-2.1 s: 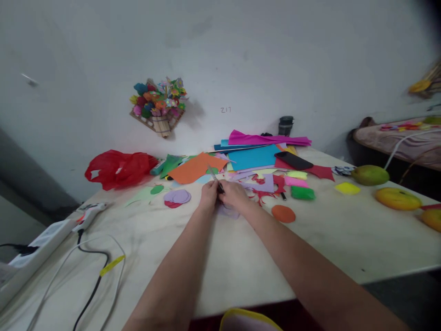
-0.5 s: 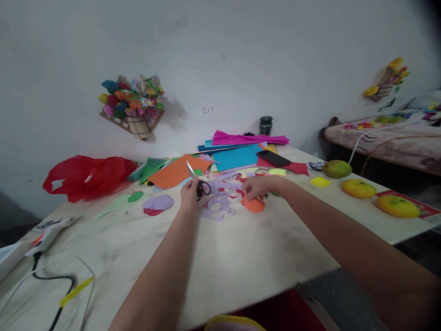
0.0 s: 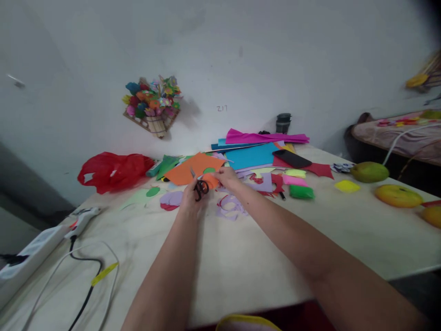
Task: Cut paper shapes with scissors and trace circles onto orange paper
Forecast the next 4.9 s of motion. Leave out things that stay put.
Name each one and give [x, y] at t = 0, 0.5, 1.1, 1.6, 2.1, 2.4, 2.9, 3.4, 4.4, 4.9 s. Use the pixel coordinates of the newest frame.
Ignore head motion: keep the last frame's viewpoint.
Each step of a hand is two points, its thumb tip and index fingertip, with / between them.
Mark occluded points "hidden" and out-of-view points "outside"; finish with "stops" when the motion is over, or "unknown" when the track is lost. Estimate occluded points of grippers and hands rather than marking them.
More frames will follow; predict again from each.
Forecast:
black-handled scissors: [198, 184] [189, 184] [205, 183] [208, 182] [220, 174] [223, 176] [215, 177] [208, 179] stops
orange paper circle: [211, 181] [218, 172] stops
green, pink and yellow clay packets: [298, 186] [298, 186] [298, 186] [298, 186] [309, 186] [307, 167] [272, 153] [265, 157] [275, 164] [275, 164]
lilac paper trimmings: [229, 208] [215, 204] [252, 204] [269, 205] stops
lilac and red paper offcuts: [262, 185] [262, 185] [262, 185] [262, 185] [262, 185] [262, 185] [262, 185] [262, 185] [292, 184] [308, 191]
left hand: [198, 176]/[202, 179] [184, 176]/[187, 182] [205, 176]/[206, 182] [210, 177]/[211, 183] [221, 167]/[220, 174] [224, 168]/[224, 176] [212, 170]/[215, 174] [204, 174]/[206, 175] stops
right hand: [210, 173]/[214, 177] [197, 208]/[195, 196] [231, 195]/[235, 188] [271, 180]/[266, 169] [296, 193]/[284, 172] [303, 181]/[301, 163] [269, 158]/[272, 144] [264, 158]/[265, 152] [250, 191]/[248, 183] [269, 187]/[271, 180]

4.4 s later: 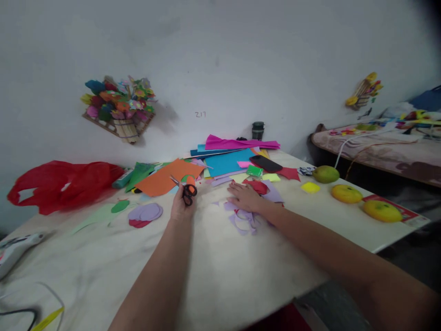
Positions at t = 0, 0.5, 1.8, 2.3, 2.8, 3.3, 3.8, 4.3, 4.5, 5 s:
black-handled scissors: [185, 189] [186, 189] [188, 189] [188, 189] [190, 189] [181, 190] [185, 190] [192, 191] [191, 194] [155, 195]
orange paper circle: [191, 184] [191, 184] [191, 184] [191, 184] [191, 184] [191, 184] [191, 184] [191, 184] [193, 193] [171, 206]
black pen: hidden hidden [265, 172] [265, 170] [233, 175] [202, 186] stops
lilac and red paper offcuts: [265, 191] [279, 196] [269, 202] [269, 202] [269, 202] [269, 202] [282, 201] [294, 201] [285, 201] [285, 201]
left hand: [181, 185]/[183, 185] [183, 184]/[185, 185] [185, 184]/[188, 185] [185, 184]/[188, 186] [189, 182]/[191, 186] [176, 185]/[178, 186] [181, 184]/[183, 186] [192, 182]/[192, 190] [191, 186]/[190, 195] [152, 186]/[156, 194]
right hand: [230, 199]/[228, 190] [247, 193]/[249, 186] [263, 161]/[264, 160] [261, 161]/[262, 163] [223, 171]/[228, 177] [204, 181]/[206, 179] [218, 203]/[216, 192] [220, 181]/[219, 183] [198, 185]/[200, 188] [186, 194]/[187, 199]

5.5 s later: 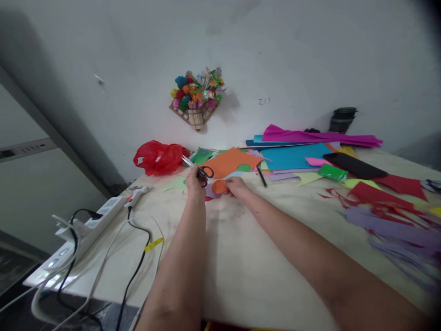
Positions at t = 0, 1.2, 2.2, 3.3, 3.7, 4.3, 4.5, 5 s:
black-handled scissors: [199, 170] [258, 181] [257, 181] [257, 180] [259, 181] [266, 186] stops
orange paper circle: [220, 188] [215, 190] hidden [184, 206] [190, 202] stops
light green paper sheet: [177, 184] [177, 184] [177, 184] [177, 184] [177, 184] [182, 183] [186, 180] [188, 177]
left hand: [196, 164]/[200, 170] [224, 193]/[212, 180] [215, 190]/[211, 187] [203, 190]/[202, 190] [214, 182]/[205, 182] [191, 180]/[189, 181] [192, 180]/[186, 181] [194, 180]/[187, 180]
right hand: [224, 182]/[222, 186] [253, 183]/[256, 180] [254, 184]/[254, 180] [258, 184]/[263, 183] [260, 184]/[265, 182] [245, 189]/[248, 185] [233, 196]/[235, 193] [234, 195]/[236, 194]

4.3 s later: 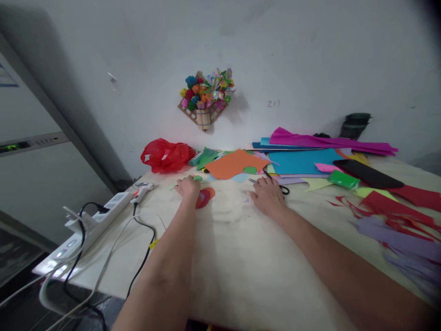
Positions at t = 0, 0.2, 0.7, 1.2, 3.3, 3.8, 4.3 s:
light green paper sheet: [187, 182] [192, 179] [193, 176] hidden [192, 183] [210, 169] [226, 167]
green paper circle: [198, 179] [198, 179] [198, 179] hidden hidden [181, 195] [181, 195]
right hand: [251, 192]/[254, 188] [239, 198]/[241, 195] [240, 197]/[241, 196] [241, 194]/[240, 194] [208, 186]/[208, 187] [217, 174]/[217, 162] [248, 202]/[243, 191]

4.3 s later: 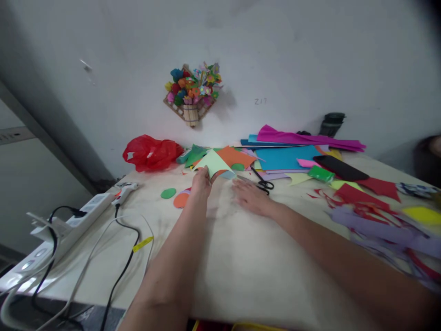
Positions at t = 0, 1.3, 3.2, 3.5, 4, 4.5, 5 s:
orange paper circle: [181, 200] [181, 200] [185, 201] [186, 200] [188, 198] [204, 183] [207, 184]
light green paper sheet: [214, 164] [239, 177] [237, 196] stops
left hand: [206, 165]/[206, 167] [234, 177]/[229, 181] [173, 183]/[174, 183] [172, 182]/[174, 182] [167, 182]/[173, 181] unknown
right hand: [235, 198]/[231, 187] [244, 180]/[245, 186] [190, 199]/[188, 201] [191, 200]/[190, 202] [197, 193]/[196, 196] [206, 179]/[208, 185] [212, 182]/[210, 187]

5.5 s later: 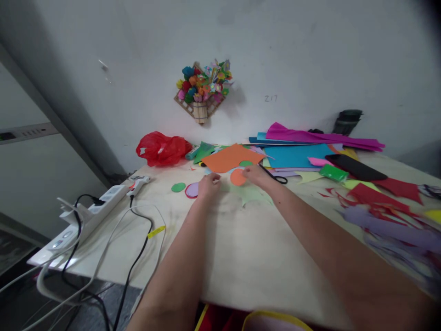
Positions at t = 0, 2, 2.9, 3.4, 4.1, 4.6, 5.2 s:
black-handled scissors: [278, 180] [278, 180] [278, 180] [270, 180] [266, 180] [269, 174] [273, 186]
orange paper circle: [238, 177] [249, 179] [242, 174] [238, 173] stops
light green paper sheet: [252, 193] [256, 184] [245, 175] [241, 176] [237, 176] [237, 175] [240, 177]
left hand: [218, 183]/[220, 178] [239, 172]/[239, 173] [244, 172]/[237, 180] [241, 172]/[238, 173] stops
right hand: [242, 174]/[244, 179] [249, 178]/[255, 180] [245, 173]/[255, 180] [269, 178]/[272, 175] [270, 185]/[270, 181] [261, 179]/[262, 179] [260, 183]/[263, 188]

